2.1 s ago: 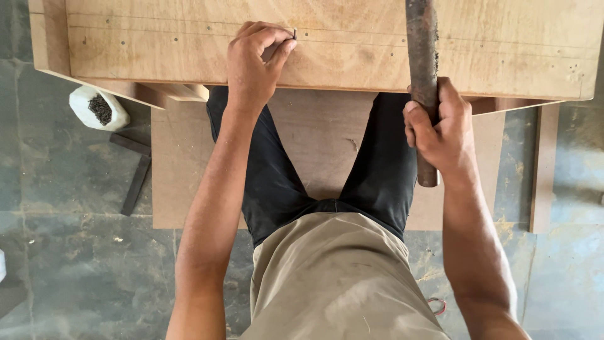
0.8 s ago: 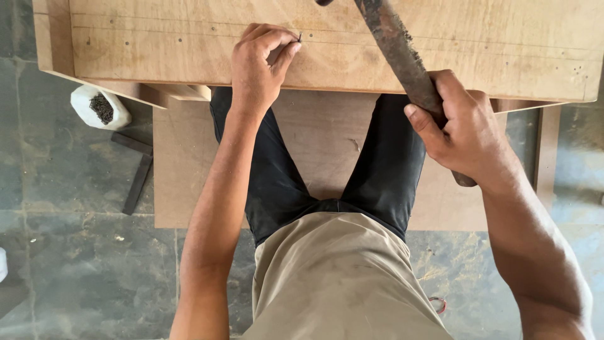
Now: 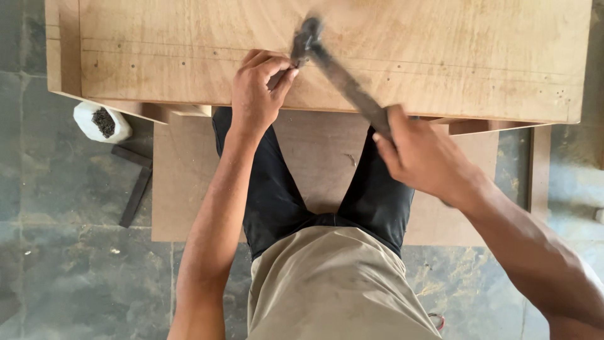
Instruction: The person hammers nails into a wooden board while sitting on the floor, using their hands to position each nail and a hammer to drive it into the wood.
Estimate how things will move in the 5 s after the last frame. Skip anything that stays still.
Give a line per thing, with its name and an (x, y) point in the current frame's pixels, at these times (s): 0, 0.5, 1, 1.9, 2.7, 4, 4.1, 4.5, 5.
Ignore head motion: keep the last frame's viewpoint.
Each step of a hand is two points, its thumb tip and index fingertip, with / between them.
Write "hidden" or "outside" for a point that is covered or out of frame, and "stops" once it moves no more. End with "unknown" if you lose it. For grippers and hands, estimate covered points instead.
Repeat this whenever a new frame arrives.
ball-peen hammer: (357, 94) (358, 92) (377, 79) (461, 67) (463, 75) (417, 83) (345, 99) (346, 96) (350, 99)
left hand: (295, 69)/(293, 67) (294, 70)/(291, 67) (293, 72)/(292, 71) (318, 127)/(284, 108) (349, 91)/(337, 78) (364, 96)/(352, 83) (355, 92)/(347, 83) (362, 96)/(342, 79) (348, 94)/(327, 78)
right hand: (382, 131)/(402, 111) (378, 138)/(393, 114) (393, 137)/(415, 114) (410, 144)/(434, 127) (408, 141)/(426, 125) (383, 135)/(388, 130) (359, 138)/(371, 110) (361, 130)/(373, 106) (365, 143)/(383, 114)

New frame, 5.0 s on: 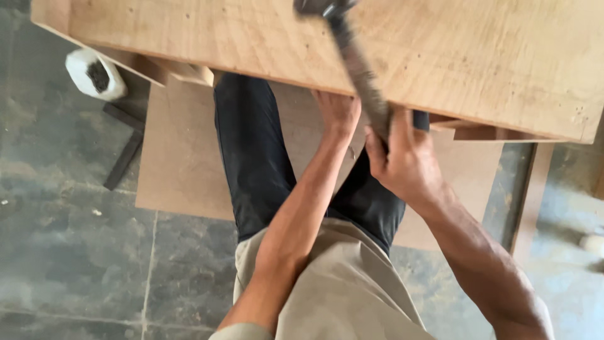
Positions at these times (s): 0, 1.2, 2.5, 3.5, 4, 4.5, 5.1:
ball-peen hammer: (363, 80) (344, 86) (507, 63) (530, 28) (515, 26) (527, 27) outside
left hand: (358, 80)/(339, 60) (346, 92)/(339, 67) (389, 129)/(382, 110) outside unknown
right hand: (372, 131)/(397, 101) (350, 127)/(376, 98) (490, 53)/(485, 63) (506, 30)/(504, 42) (498, 36)/(499, 44) (510, 34)/(509, 42) outside

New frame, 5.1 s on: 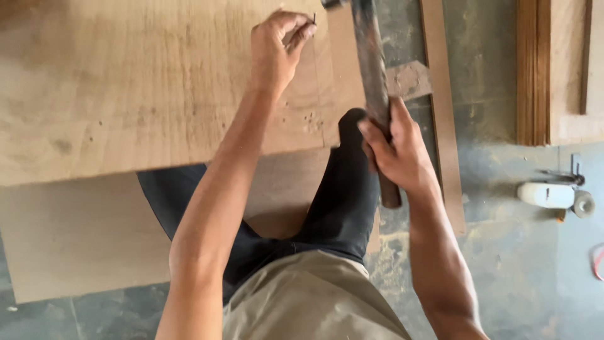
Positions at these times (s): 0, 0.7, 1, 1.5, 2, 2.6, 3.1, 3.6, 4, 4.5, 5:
ball-peen hammer: (375, 85) (399, 56) (390, 66) (406, 57) (394, 44) outside (425, 10) (386, 54) (394, 40) (382, 55) (377, 53)
small dark nail: (314, 19) (312, 24) (314, 29) (314, 26) (314, 29) (313, 33) (313, 31) (312, 34) (314, 34) (309, 32) hidden
left hand: (313, 31)/(310, 27) (311, 27)/(312, 23) (310, 26)/(309, 21) (312, 30)/(314, 25) (312, 28)/(313, 25) (312, 30)/(313, 27) (314, 33)/(313, 30) (316, 32)/(313, 29) (314, 33)/(312, 31) (313, 33)/(309, 31) (273, 37)/(282, 4)
right hand: (362, 125)/(369, 119) (390, 101)/(403, 83) (390, 99)/(402, 90) (405, 90)/(415, 76) (412, 73)/(422, 59) (436, 62)/(453, 50) (428, 75)/(444, 61) (408, 87)/(423, 74) (413, 85)/(431, 61) (408, 87)/(417, 68) (402, 86)/(417, 65)

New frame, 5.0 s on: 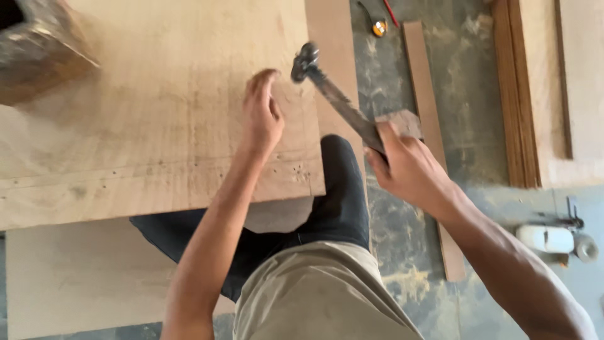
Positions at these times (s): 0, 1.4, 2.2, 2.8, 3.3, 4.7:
ball-peen hammer: (353, 116) (431, 114) (250, 139) (247, 140) (339, 96) (349, 122)
left hand: (269, 95)/(277, 71) (270, 96)/(275, 70) (258, 118)/(251, 103) (253, 120)/(245, 108) (330, 105)/(316, 72) (257, 135)/(279, 114)
right hand: (374, 145)/(387, 127) (381, 161)/(391, 156) (347, 151)/(321, 135) (327, 107)/(301, 100) (353, 152)/(360, 137) (364, 162)/(379, 152)

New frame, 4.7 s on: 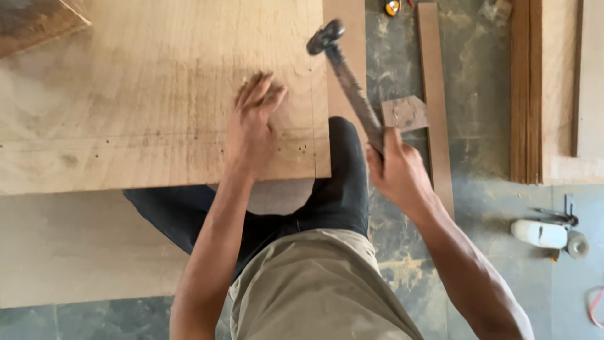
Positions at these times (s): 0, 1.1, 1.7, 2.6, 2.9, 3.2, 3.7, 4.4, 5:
ball-peen hammer: (359, 102) (335, 106) (264, 57) (320, 181) (349, 224) (127, 27) outside outside outside
open wooden nail box: (36, 24) (36, 24) outside (160, 146) (77, 210) outside outside outside outside
left hand: (259, 113)/(284, 91) (223, 123)/(232, 98) outside (137, 187)/(149, 191) (16, 266)/(21, 269) outside outside outside outside
right hand: (373, 146)/(389, 136) (331, 139)/(343, 138) (252, 61)/(264, 69) (305, 182)/(308, 193) (324, 234)/(333, 242) (107, 60)/(141, 60) outside outside outside

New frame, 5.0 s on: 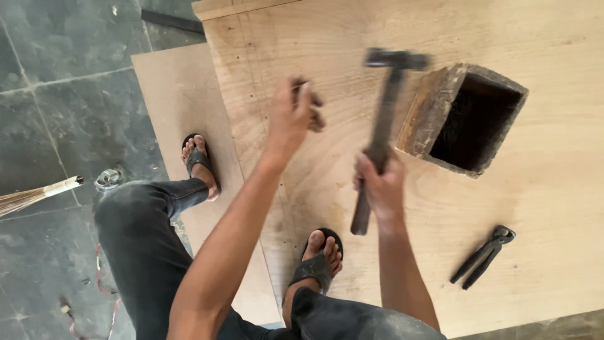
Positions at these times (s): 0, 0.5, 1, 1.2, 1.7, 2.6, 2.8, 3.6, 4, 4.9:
ball-peen hammer: (380, 137) (422, 118) (346, 96) (345, 95) (346, 94) (347, 93) (344, 90) (320, 45) (320, 45) (333, 43)
open wooden nail box: (464, 120) (495, 108) (487, 104) stops
small dark nail: hidden (280, 73) outside hidden hidden hidden outside stops
left hand: (312, 85)/(313, 83) (282, 76)/(282, 69) (272, 5)/(268, 1) (268, 5)/(264, 5) (269, 7)/(262, 18) (266, 9)/(259, 17) (268, 1)/outside (268, 3)/outside stops
right hand: (367, 155)/(371, 153) (401, 126)/(406, 129) (333, 110)/(338, 112) (331, 106)/(337, 109) (332, 104)/(338, 107) (335, 103)/(338, 108) (335, 104)/(339, 103) (321, 75)/(333, 60) (320, 73)/(331, 60) (325, 71)/(340, 59)

